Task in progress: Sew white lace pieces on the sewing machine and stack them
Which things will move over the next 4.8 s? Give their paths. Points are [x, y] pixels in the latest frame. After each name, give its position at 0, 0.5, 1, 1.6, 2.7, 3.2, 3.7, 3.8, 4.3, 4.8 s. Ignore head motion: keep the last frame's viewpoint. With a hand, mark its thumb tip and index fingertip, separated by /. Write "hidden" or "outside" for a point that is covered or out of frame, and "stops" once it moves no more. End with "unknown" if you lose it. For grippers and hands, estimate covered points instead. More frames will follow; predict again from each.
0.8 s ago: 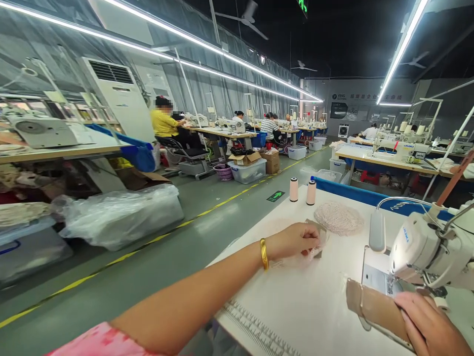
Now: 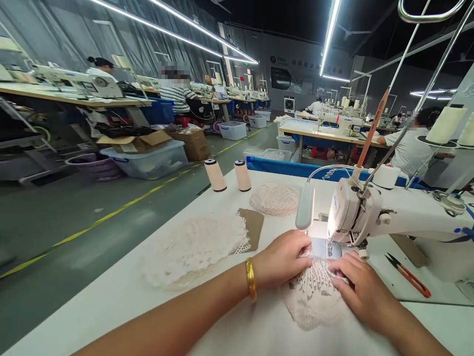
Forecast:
white lace piece: [314, 293] [324, 316] [331, 315] [333, 317] [329, 311] [332, 310] [331, 299] [331, 295] [331, 294] [331, 275]
left hand: [308, 262]/[302, 260] [333, 302]/[320, 295] [327, 274]/[319, 282] [330, 276]/[319, 284] [328, 266]/[329, 277] [326, 274]/[331, 278] [325, 268]/[325, 275] [325, 266]/[326, 273] [325, 266]/[326, 272] [316, 283]/[315, 293]
right hand: [337, 279]/[330, 279] [335, 309]/[327, 302] [332, 276]/[331, 272] [336, 272]/[336, 283] [337, 261]/[335, 265] [338, 263]/[332, 267] [344, 262]/[331, 260] [345, 261]/[331, 256] [345, 261]/[331, 252] [335, 298]/[338, 291]

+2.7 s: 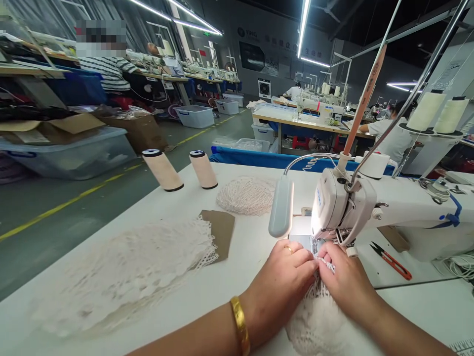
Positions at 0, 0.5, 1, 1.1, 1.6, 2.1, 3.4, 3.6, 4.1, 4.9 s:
white lace piece: [317, 316] [320, 314] [318, 302] [318, 297] [318, 296] [317, 277] [316, 262] [318, 267] [318, 259] [320, 256]
left hand: [314, 268]/[316, 279] [313, 276]/[317, 280] [311, 269]/[311, 276] [311, 268]/[312, 275] [311, 267]/[313, 273] [302, 288]/[300, 300] [314, 278]/[310, 287] [313, 285]/[311, 299] [312, 276]/[313, 292] [315, 257]/[303, 270]
right hand: [324, 260]/[321, 264] [325, 261]/[318, 266] [331, 260]/[317, 258] [332, 258]/[317, 254] [332, 257]/[317, 250] [323, 301]/[326, 292] [327, 270]/[325, 280] [324, 283]/[331, 298] [327, 274]/[331, 289] [332, 259]/[320, 257]

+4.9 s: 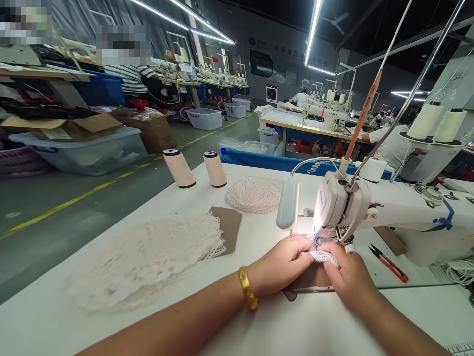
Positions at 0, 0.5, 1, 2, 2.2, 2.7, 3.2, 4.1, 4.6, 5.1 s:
white lace piece: [320, 254] [321, 254] [323, 255] [313, 247] [311, 246] [310, 239] [310, 235] [314, 273] [316, 284] [317, 273]
left hand: [315, 255]/[303, 266] [322, 263]/[310, 267] [311, 254]/[313, 265] [308, 268]/[314, 277] [307, 271]/[313, 282] [308, 257]/[312, 267] [308, 250]/[309, 261] [299, 266]/[299, 281] [310, 276]/[307, 285] [311, 267]/[307, 277]
right hand: [331, 258]/[320, 256] [331, 256]/[323, 261] [334, 255]/[324, 260] [327, 270]/[321, 278] [325, 275]/[320, 283] [326, 264]/[319, 269] [327, 262]/[316, 250] [341, 264]/[334, 277] [333, 274]/[326, 289] [341, 270]/[332, 281]

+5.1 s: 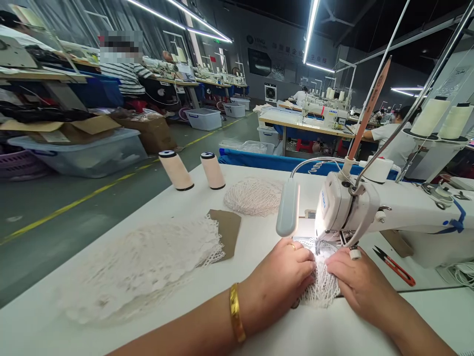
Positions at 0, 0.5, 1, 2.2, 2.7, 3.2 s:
white lace piece: [320, 277] [314, 257] [314, 248] [304, 244] [291, 268] [290, 277]
left hand: [314, 271]/[310, 282] [311, 299]/[309, 315] [304, 280]/[305, 295] [296, 273]/[285, 282] [288, 241]/[290, 237] [287, 236]/[289, 247]
right hand: [345, 273]/[336, 285] [335, 289]/[321, 298] [338, 276]/[318, 279] [322, 284]/[297, 270] [311, 302]/[291, 296] [303, 344]/[285, 330]

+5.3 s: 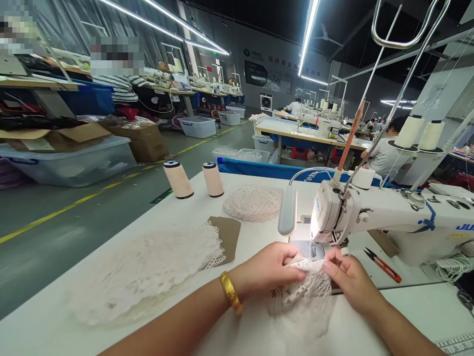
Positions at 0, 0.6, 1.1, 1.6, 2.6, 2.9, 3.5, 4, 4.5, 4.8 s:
white lace piece: [305, 295] [304, 299] [318, 316] [320, 307] [345, 348] [334, 320] [323, 314] [328, 302] [325, 294] [321, 276]
left hand: [309, 279]/[300, 276] [317, 317]/[293, 312] [322, 289]/[306, 290] [309, 274]/[320, 274] [334, 349]/[326, 348] [309, 283]/[310, 287] [313, 274]/[307, 289] [310, 273]/[310, 277] [308, 274]/[310, 276] [307, 268]/[316, 272]
right hand: [322, 261]/[325, 272] [328, 260]/[331, 272] [334, 293]/[339, 294] [322, 275]/[322, 282] [343, 333]/[347, 339] [323, 272]/[324, 276] [325, 277]/[314, 279] [325, 266]/[313, 266] [327, 263]/[315, 263] [316, 287]/[314, 272]

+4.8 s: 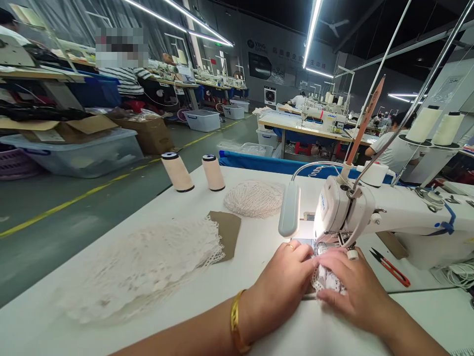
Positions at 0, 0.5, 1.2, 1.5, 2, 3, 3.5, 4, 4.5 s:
white lace piece: [324, 277] [329, 264] [324, 263] [324, 262] [324, 259] [309, 248] [311, 259] stops
left hand: [310, 268]/[320, 272] [316, 262]/[315, 270] [311, 270]/[316, 279] [309, 277]/[317, 283] [312, 265]/[313, 274] [305, 262]/[292, 268] [306, 263]/[298, 280] [312, 271]/[308, 281] [312, 278]/[307, 292]
right hand: [319, 288]/[318, 272] [331, 259]/[326, 267] [324, 284]/[319, 287] [325, 285]/[321, 290] [326, 275]/[317, 274] [331, 272]/[319, 263] [329, 272]/[320, 279] [331, 270]/[320, 274] [331, 275]/[320, 280]

